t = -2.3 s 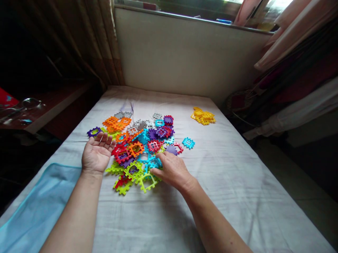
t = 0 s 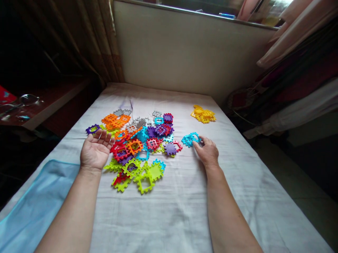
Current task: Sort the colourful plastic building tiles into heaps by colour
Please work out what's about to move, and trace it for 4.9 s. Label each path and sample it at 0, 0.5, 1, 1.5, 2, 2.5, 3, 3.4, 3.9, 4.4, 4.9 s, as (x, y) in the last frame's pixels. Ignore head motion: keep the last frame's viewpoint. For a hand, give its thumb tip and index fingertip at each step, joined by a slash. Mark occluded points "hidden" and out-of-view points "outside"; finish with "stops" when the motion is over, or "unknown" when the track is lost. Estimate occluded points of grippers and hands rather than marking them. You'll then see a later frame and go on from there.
blue frame tile: (159, 165) (159, 165) (155, 163) (156, 164) (193, 139) (193, 140) (193, 141) (193, 141) hidden hidden hidden
blue frame tile: (143, 155) (143, 155) (143, 155) (143, 155) (143, 155) (143, 155) (142, 156) (142, 156) (178, 137) (193, 139) (196, 143)
right hand: (195, 142)/(198, 137) (175, 150)/(177, 158) (162, 165)/(155, 165) (161, 170)/(159, 161) (192, 145)/(196, 138) (192, 147)/(199, 138) (153, 157)/(145, 156) (150, 160)/(144, 159) (178, 142)/(177, 140) (195, 143)/(195, 143) (161, 150)/(162, 141)

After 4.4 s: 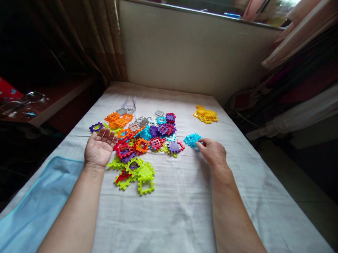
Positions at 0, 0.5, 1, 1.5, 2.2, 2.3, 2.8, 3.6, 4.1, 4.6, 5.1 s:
solid blue tile: hidden hidden hidden (153, 145) (167, 140) (177, 136) (202, 134) (199, 137) (199, 137) hidden hidden
blue frame tile: (171, 138) (171, 138) (171, 138) (171, 138) (171, 138) (171, 138) (171, 138) (170, 139) (169, 140) (202, 135) (198, 137)
solid purple tile: (174, 148) (170, 148) (168, 165) stops
red lattice tile: (156, 143) (156, 143) (155, 146) (152, 164) stops
right hand: (198, 143)/(198, 143) (164, 149)/(165, 140) (155, 154)/(156, 143) (157, 149)/(156, 149) (169, 145)/(173, 143) (179, 141)/(183, 138) (200, 136)/(205, 139) (171, 142)/(172, 138) (173, 142)/(173, 138) (204, 135)/(207, 135) (201, 135)/(204, 134)

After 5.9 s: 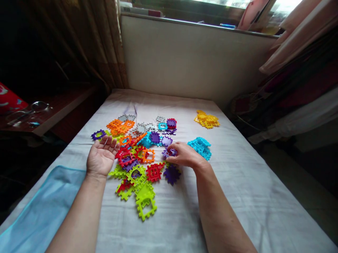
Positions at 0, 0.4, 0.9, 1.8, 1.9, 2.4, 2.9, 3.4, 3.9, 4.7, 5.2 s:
purple frame tile: (171, 153) (167, 164) stops
blue frame tile: hidden (160, 141) (161, 142) (159, 137) (162, 137) (180, 139) (167, 138) (166, 139) (166, 139) (169, 138) (197, 133)
right hand: (168, 159)/(167, 152) (165, 146)/(165, 139) (168, 145)/(164, 141) (170, 138)/(168, 139) (170, 136)/(169, 138) (181, 136)/(182, 135) (174, 140)/(170, 138) (207, 135)/(206, 133) (187, 135)/(185, 132) (168, 138)/(168, 136) (197, 133)/(196, 130)

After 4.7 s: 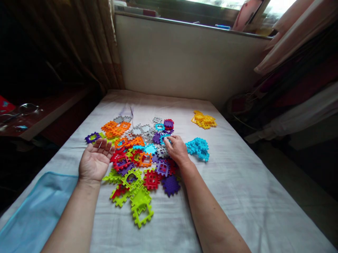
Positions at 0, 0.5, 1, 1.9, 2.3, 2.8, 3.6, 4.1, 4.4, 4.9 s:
blue frame tile: (165, 140) (194, 135) (195, 140) (194, 141) hidden hidden hidden hidden hidden hidden
solid blue tile: (151, 149) (151, 149) (151, 149) (149, 150) (149, 151) (151, 153) (192, 139) stops
right hand: (165, 140)/(165, 138) (194, 135)/(192, 131) (198, 138)/(195, 135) (149, 155)/(148, 149) (149, 156)/(149, 152) (153, 159)/(148, 152) (191, 142)/(193, 135) (189, 139)/(189, 133) (160, 146)/(157, 145) (143, 150)/(139, 148)

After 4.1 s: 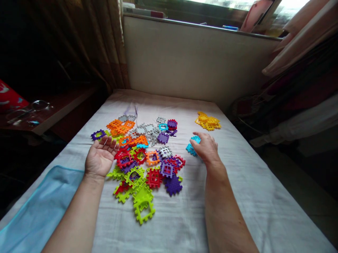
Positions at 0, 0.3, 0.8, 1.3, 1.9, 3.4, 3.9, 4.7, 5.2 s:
solid blue tile: (142, 146) (142, 146) (142, 146) (164, 139) (202, 143) hidden hidden hidden hidden
blue frame tile: (163, 127) (163, 127) (163, 127) (163, 127) (163, 127) (197, 140) hidden hidden hidden
blue frame tile: (124, 141) (124, 141) (124, 141) (124, 141) (124, 141) (124, 141) (127, 143) (132, 146) (134, 146)
left hand: (99, 140)/(105, 138) (98, 140)/(105, 138) (98, 140)/(105, 138) (98, 139)/(105, 138) (98, 139)/(105, 137) (100, 139)/(106, 138) (136, 157)/(135, 149) (128, 147)/(124, 144) (135, 147)/(127, 142)
right hand: (192, 140)/(193, 134) (163, 145)/(160, 144) (147, 148)/(143, 146) (168, 137)/(166, 135) (210, 138)/(208, 138) (195, 144)/(194, 143) (181, 167)/(178, 162) (181, 173)/(175, 164) (180, 173)/(175, 165)

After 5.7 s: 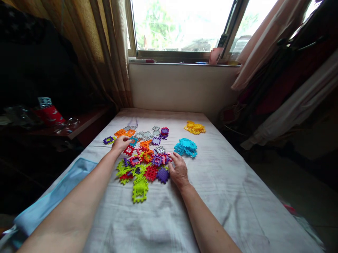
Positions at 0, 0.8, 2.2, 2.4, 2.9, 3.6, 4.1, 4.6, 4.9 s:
blue frame tile: (143, 150) (162, 155) hidden hidden hidden hidden hidden hidden hidden
heap of blue tiles: (186, 148) (186, 148) (181, 140) (179, 135) (173, 125) stops
solid purple tile: (163, 175) (163, 175) (154, 157) (154, 157) (155, 158) (155, 157) (153, 154) stops
red frame tile: (165, 131) (165, 131) (165, 131) (165, 131) (165, 131) (163, 129) (161, 140) hidden hidden
bunch of green and red tiles: (134, 175) (134, 175) (129, 165) (128, 166) (127, 166) (127, 167) (128, 163) (132, 168) (134, 163)
right hand: (170, 162)/(167, 156) (165, 156)/(163, 154) (175, 146)/(181, 135) (174, 140)/(179, 130) (168, 129)/(174, 121) (163, 126)/(163, 125) (158, 138)/(157, 137) (170, 146)/(167, 146) (171, 147)/(168, 147)

